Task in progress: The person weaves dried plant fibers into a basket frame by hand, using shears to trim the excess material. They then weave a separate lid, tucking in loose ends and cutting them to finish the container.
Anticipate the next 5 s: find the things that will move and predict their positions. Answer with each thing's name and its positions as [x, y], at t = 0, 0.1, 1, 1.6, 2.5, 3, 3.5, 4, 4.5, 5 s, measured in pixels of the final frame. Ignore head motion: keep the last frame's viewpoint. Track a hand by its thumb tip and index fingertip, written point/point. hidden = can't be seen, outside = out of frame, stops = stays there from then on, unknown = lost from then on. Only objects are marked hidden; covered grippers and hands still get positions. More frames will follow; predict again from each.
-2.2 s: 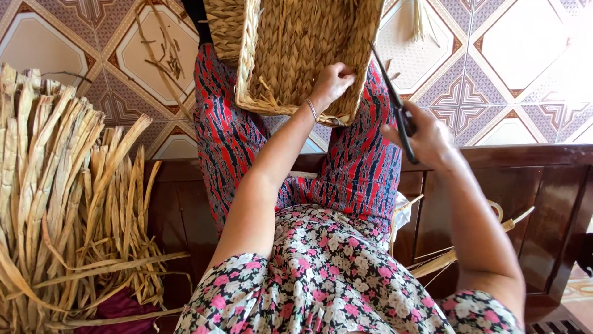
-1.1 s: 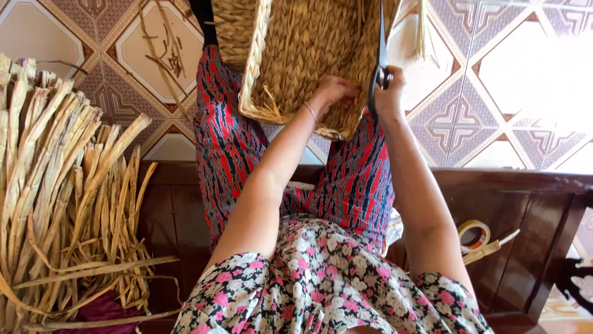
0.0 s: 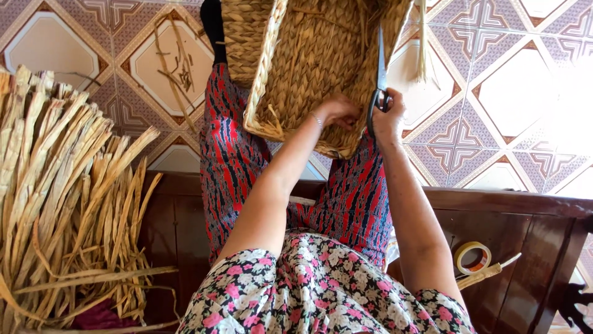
woven rectangular basket: [324, 67] [325, 68] [325, 69] [324, 68] [326, 68] [322, 80] stops
black shears: [380, 85] [380, 85] [317, 145] [311, 143] [314, 144] [376, 111] [372, 132] [383, 156] [373, 161] [376, 161]
left hand: [359, 115]/[357, 115] [360, 115]/[357, 115] [266, 110]/[266, 112] [277, 112]/[277, 114] [280, 108]/[275, 112] [287, 106]/[293, 101] [313, 130]/[313, 135] [320, 123]/[318, 126] [322, 124]/[327, 122] [318, 123]/[319, 127]
right hand: [369, 102]/[385, 90] [369, 103]/[385, 90] [318, 161]/[323, 141] [309, 157]/[313, 139] [306, 155]/[319, 149] [369, 119]/[375, 115] [367, 142]/[370, 134] [376, 169]/[385, 154] [369, 181]/[375, 162] [370, 180]/[378, 161]

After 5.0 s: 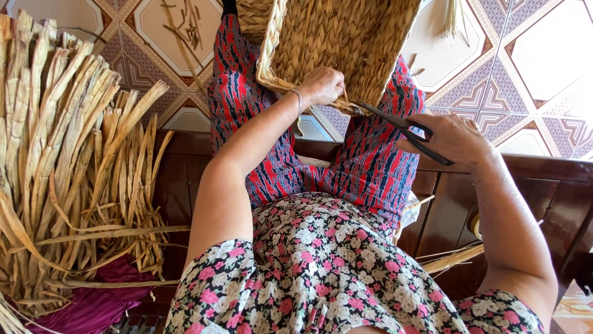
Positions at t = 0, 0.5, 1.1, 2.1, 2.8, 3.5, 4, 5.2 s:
woven rectangular basket: [338, 42] [336, 42] [335, 43] [333, 29] outside outside outside outside
black shears: [402, 127] [410, 125] [382, 120] [418, 105] outside outside outside [460, 12]
left hand: [336, 88]/[337, 93] [342, 91]/[347, 95] [343, 77]/[341, 76] [352, 66]/[344, 49] [359, 80]/[366, 63] outside outside outside
right hand: [396, 147]/[403, 127] [402, 142]/[411, 125] [376, 141]/[384, 121] [404, 113]/[411, 103] outside outside [446, 6]/outside [471, 14]/[441, 27]

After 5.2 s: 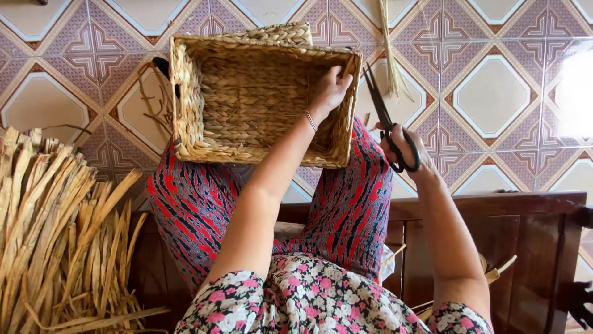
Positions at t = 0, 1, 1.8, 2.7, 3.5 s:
woven rectangular basket: [264, 100] [263, 102] [274, 114] [281, 113] [318, 178]
black shears: [387, 125] [379, 113] [432, 165] [447, 255] [403, 302]
short dried fiber piece: hidden [345, 70] [332, 138] [369, 135] [258, 145]
left hand: [350, 74]/[341, 69] [345, 73]/[346, 85] [334, 140]/[331, 141] [362, 138]/[357, 135] [269, 171]/[273, 165]
right hand: [398, 124]/[380, 126] [379, 103]/[369, 118] [423, 172]/[423, 168] [432, 259]/[456, 257] [416, 220]/[432, 196]

